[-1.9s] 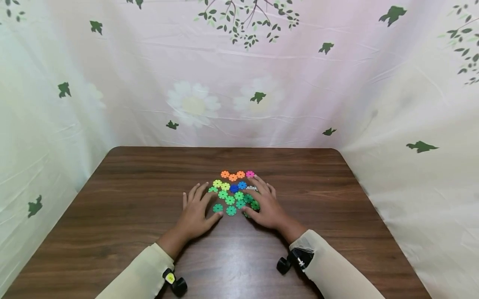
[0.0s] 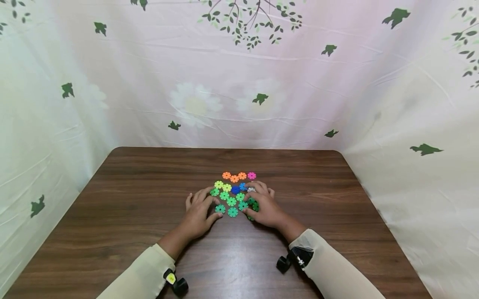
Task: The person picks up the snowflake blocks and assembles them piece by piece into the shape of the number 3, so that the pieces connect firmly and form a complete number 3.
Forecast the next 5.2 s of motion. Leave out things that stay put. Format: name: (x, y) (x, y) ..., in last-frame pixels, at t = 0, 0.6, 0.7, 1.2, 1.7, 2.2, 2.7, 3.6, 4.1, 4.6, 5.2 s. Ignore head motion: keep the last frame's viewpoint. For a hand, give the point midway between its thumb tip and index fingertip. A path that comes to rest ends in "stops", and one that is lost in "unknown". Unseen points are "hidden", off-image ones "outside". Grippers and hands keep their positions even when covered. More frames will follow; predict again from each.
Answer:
teal green snowflake block: (220, 209) (219, 210) (219, 209) (222, 204) (226, 198) (228, 194) (229, 196) (228, 198) (225, 194) stops
teal green snowflake block: (243, 206) (243, 207) (243, 207) (240, 202) (239, 199) (239, 195) (239, 197) (237, 200) (233, 196) stops
left hand: (223, 212) (221, 212) (221, 211) (225, 207) (230, 200) (232, 197) (232, 198) (232, 201) (227, 195) stops
right hand: (248, 210) (245, 209) (244, 207) (239, 202) (240, 200) (240, 196) (240, 197) (237, 201) (239, 199) (237, 211) (235, 216)

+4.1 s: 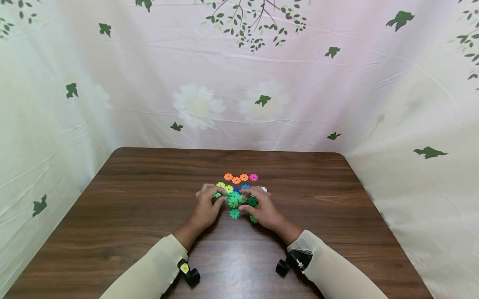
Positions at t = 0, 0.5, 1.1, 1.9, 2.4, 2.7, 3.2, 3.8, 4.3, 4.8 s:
teal green snowflake block: (234, 213) (234, 213) (234, 213) (236, 213) (239, 213) (239, 214) (240, 207) (242, 199) stops
right hand: (242, 202) (240, 213) (238, 218) (239, 217) (240, 216) (241, 217) (241, 211) (244, 203) stops

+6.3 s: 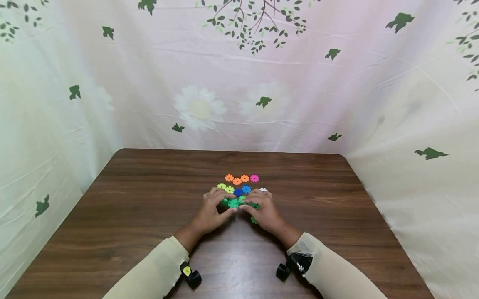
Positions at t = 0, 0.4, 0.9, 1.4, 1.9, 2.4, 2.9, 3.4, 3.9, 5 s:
teal green snowflake block: (241, 203) (240, 203) (240, 202) (238, 201) (237, 199) (236, 198) (234, 197) stops
left hand: (239, 206) (238, 205) (239, 206) (238, 206) (237, 201) (237, 198) (236, 198) (235, 199) (235, 201) (237, 197)
right hand: (242, 208) (242, 207) (244, 205) (245, 203) (249, 202) (253, 204) (254, 203) (254, 204) (254, 205) (251, 201)

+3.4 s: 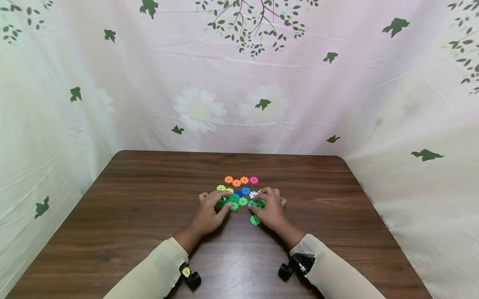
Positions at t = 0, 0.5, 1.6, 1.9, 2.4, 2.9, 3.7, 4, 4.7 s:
teal green snowflake block: (252, 203) (252, 203) (249, 200) (248, 199) (246, 196) (246, 196) (244, 199) stops

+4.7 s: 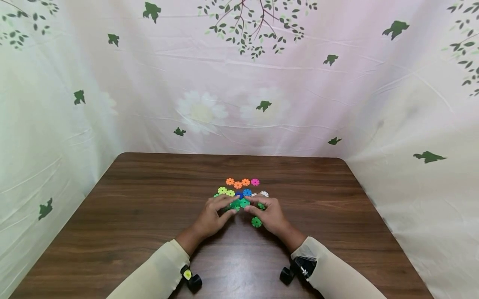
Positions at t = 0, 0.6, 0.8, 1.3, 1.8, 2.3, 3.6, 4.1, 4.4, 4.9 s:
teal green snowflake block: (228, 206) (225, 203) (224, 203) (218, 201) (216, 203) (217, 203) hidden hidden hidden hidden
teal green snowflake block: (235, 204) (231, 200) (230, 199) (224, 197) (221, 197) (222, 198) (222, 203) stops
teal green snowflake block: (244, 203) (239, 196) (238, 196) (232, 194) (229, 194) (231, 195) (229, 202) stops
light green snowflake block: (261, 205) (261, 205) (261, 205) (261, 205) (261, 205) (262, 204) (260, 203) (259, 200) (256, 197) (248, 198)
left hand: (241, 205) (235, 203) (235, 201) (230, 198) (225, 198) (229, 200) (229, 201) (235, 203) stops
right hand: (248, 204) (250, 202) (252, 201) (257, 202) (263, 201) (266, 205) (264, 205) (262, 203) (259, 201) (253, 200)

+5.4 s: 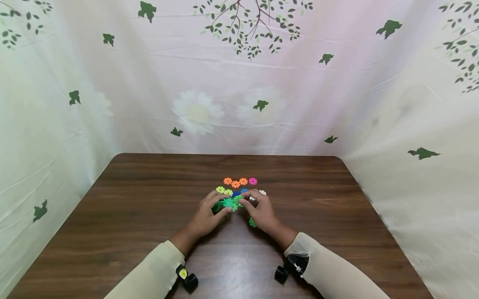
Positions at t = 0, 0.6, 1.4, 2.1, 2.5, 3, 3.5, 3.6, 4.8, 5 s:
teal green snowflake block: (219, 205) (220, 206) (223, 209) (228, 214) (231, 221) (232, 219) (230, 217) (230, 217) (215, 194) (215, 195)
teal green snowflake block: (228, 203) (229, 204) (232, 208) (236, 212) (239, 215) (239, 215) (236, 214) (236, 214) (221, 191) (222, 192)
light green snowflake block: (238, 199) (236, 201) (239, 205) (245, 210) (247, 212) (246, 209) (243, 207) (243, 207) (228, 187) (228, 187)
left hand: (234, 204) (235, 206) (238, 210) (243, 212) (246, 214) (245, 215) (244, 210) (244, 210) (229, 189) (229, 189)
right hand: (242, 201) (241, 205) (242, 209) (247, 212) (256, 216) (256, 216) (255, 217) (255, 218) (242, 199) (241, 199)

